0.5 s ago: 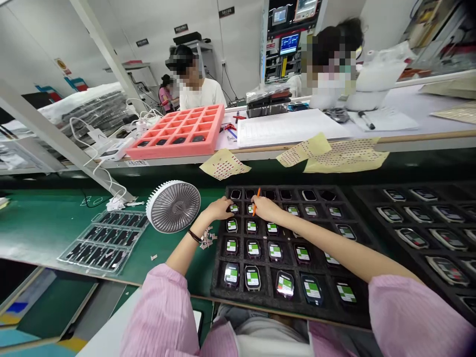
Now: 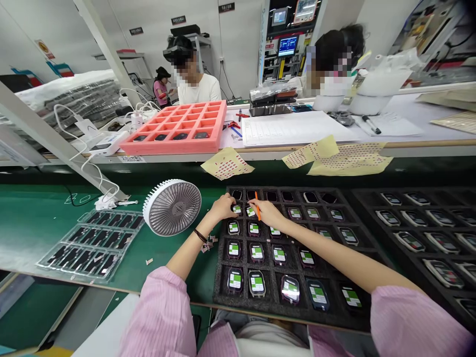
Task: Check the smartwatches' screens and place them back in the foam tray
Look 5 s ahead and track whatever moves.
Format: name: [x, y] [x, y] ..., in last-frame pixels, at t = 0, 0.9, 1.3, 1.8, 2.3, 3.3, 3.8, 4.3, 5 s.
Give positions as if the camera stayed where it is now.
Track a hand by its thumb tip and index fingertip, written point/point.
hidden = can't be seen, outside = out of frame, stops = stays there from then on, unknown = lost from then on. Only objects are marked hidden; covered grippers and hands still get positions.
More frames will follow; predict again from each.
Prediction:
orange stick tool: [257, 205] [279, 205] [281, 200] [283, 201] [285, 199] [292, 197] [281, 200] stops
purple smartwatch: [236, 209] [249, 197] stops
purple smartwatch: [251, 210] [266, 205] [266, 205] [265, 204] [268, 204] [277, 200] [266, 202] stops
left hand: [237, 216]/[236, 206] [254, 199]/[251, 190] [251, 195]/[254, 192] [256, 200]/[254, 193] [253, 195]/[256, 192] [252, 210]/[255, 185] [254, 200]/[253, 187] [252, 195]/[253, 188] [251, 196]/[255, 189]
right hand: [251, 204]/[246, 205] [263, 208]/[259, 197] [266, 204]/[261, 197] [267, 203]/[261, 196] [268, 202]/[263, 196] [278, 211]/[269, 192] [267, 206]/[260, 193] [266, 205]/[261, 195] [268, 201]/[261, 194]

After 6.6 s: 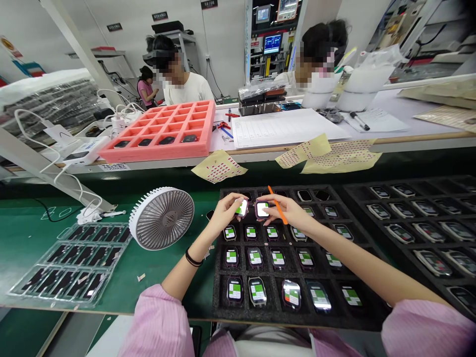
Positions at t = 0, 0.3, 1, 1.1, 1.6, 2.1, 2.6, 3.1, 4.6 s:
orange stick tool: [278, 205] [279, 201] [279, 200] [278, 202] [276, 203] [277, 203] [275, 206] [276, 211] [324, 220]
purple smartwatch: [242, 207] [243, 209] [246, 207] [245, 206] [245, 206] [244, 209] [253, 213] [251, 215] [252, 217]
left hand: [245, 198]/[247, 200] [250, 203]/[250, 202] [252, 206]/[252, 200] [252, 205]/[251, 199] [254, 208]/[251, 198] [248, 197]/[249, 201] [257, 222]/[260, 203] [262, 224]/[262, 205] [265, 229]/[261, 204]
right hand: [262, 210]/[256, 201] [262, 202]/[258, 201] [261, 202]/[261, 201] [260, 208]/[260, 200] [262, 208]/[254, 197] [261, 205]/[255, 202] [259, 205]/[251, 200] [260, 215]/[251, 208] [311, 208]/[281, 224]

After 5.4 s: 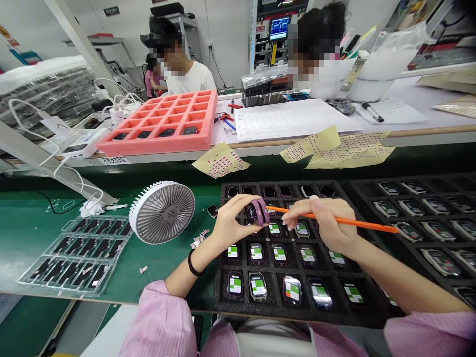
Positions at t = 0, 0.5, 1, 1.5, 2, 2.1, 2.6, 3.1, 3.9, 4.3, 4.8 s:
orange stick tool: [332, 219] [326, 222] [311, 204] [286, 206] [292, 204] [293, 204] [287, 206] [325, 212] [328, 211] [339, 213] [303, 201]
purple smartwatch: [254, 213] [254, 215] [250, 209] [249, 212] [232, 204] [232, 206] hidden hidden hidden [234, 205] [234, 205]
purple smartwatch: [263, 210] [264, 212] [260, 207] [261, 209] [269, 206] [270, 206] [257, 210] [255, 206] [258, 214] [213, 207] [208, 214]
left hand: [267, 224]/[263, 201] [265, 224]/[264, 201] [263, 220]/[259, 200] [269, 227]/[266, 199] [235, 213]/[234, 199] [235, 215]/[234, 202] [259, 219]/[262, 198] [265, 224]/[260, 195] [270, 230]/[265, 205] [219, 214]/[217, 204] [253, 211]/[253, 208]
right hand: [310, 203]/[282, 223] [305, 208]/[279, 227] [288, 202]/[281, 210] [262, 211]/[284, 211] [268, 205]/[288, 209] [269, 206]/[288, 209] [272, 199]/[275, 206] [318, 199]/[294, 222] [316, 194]/[300, 225] [322, 196]/[307, 221] [294, 200]/[292, 204]

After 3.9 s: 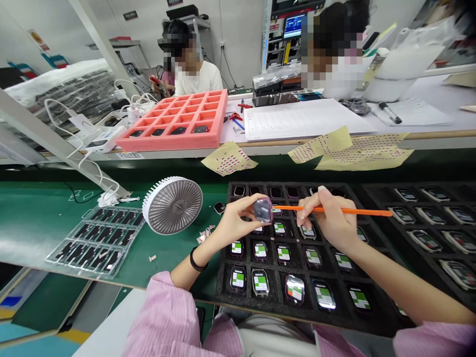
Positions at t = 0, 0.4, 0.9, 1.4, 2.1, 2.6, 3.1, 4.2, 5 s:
orange stick tool: [332, 210] [345, 213] [310, 202] [302, 206] [335, 201] [342, 184] [336, 186] [345, 183] [321, 192]
purple smartwatch: [263, 210] [219, 203] [214, 210] stops
purple smartwatch: [277, 209] [277, 209] [277, 209] [280, 207] [287, 198] [283, 185] [284, 186] [277, 182] [279, 190]
purple smartwatch: [301, 210] [301, 210] [301, 210] [299, 209] [317, 204] [321, 186] [315, 187] [324, 184] [302, 192]
left hand: [274, 227]/[270, 203] [225, 211]/[223, 201] [258, 209]/[259, 206] [274, 214]/[278, 203] [288, 192]/[287, 188] [291, 186]/[283, 179] [288, 184]/[284, 177] [277, 181]/[275, 170] [284, 192]/[278, 182]
right hand: [321, 193]/[304, 223] [327, 195]/[311, 220] [301, 201]/[299, 205] [296, 202]/[289, 203] [316, 198]/[307, 195] [323, 185]/[313, 177] [315, 186]/[305, 179] [325, 178]/[312, 176] [301, 199]/[295, 184]

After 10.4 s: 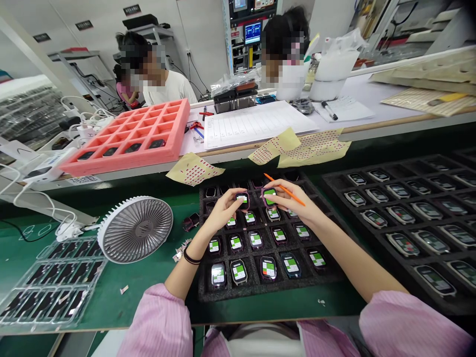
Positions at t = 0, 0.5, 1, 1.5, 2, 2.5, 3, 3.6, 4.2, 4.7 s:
orange stick tool: [284, 189] [280, 192] [274, 203] [278, 205] [283, 200] [329, 216] [330, 219] [328, 223] [347, 205] [309, 181]
purple smartwatch: [242, 200] [241, 198] [252, 210] [256, 216] [253, 214] [250, 213] [251, 215] [254, 216] [228, 198] [242, 195]
purple smartwatch: [269, 196] [263, 198] [259, 205] [264, 213] [263, 212] [261, 211] [262, 212] [264, 211] [233, 195] hidden
left hand: [245, 198]/[246, 192] [251, 209]/[246, 187] [252, 217]/[259, 200] [263, 223]/[266, 204] [262, 222]/[262, 202] [262, 226]/[259, 202] [262, 225]/[259, 202] [261, 224]/[264, 201] [229, 204]/[232, 192] [253, 201]/[246, 191]
right hand: [265, 196]/[265, 190] [266, 199]/[259, 190] [259, 212]/[251, 195] [264, 219]/[254, 202] [271, 208]/[260, 188] [338, 204]/[290, 222] [327, 203]/[289, 225] [319, 209]/[285, 231] [345, 185]/[305, 207] [295, 174]/[290, 182]

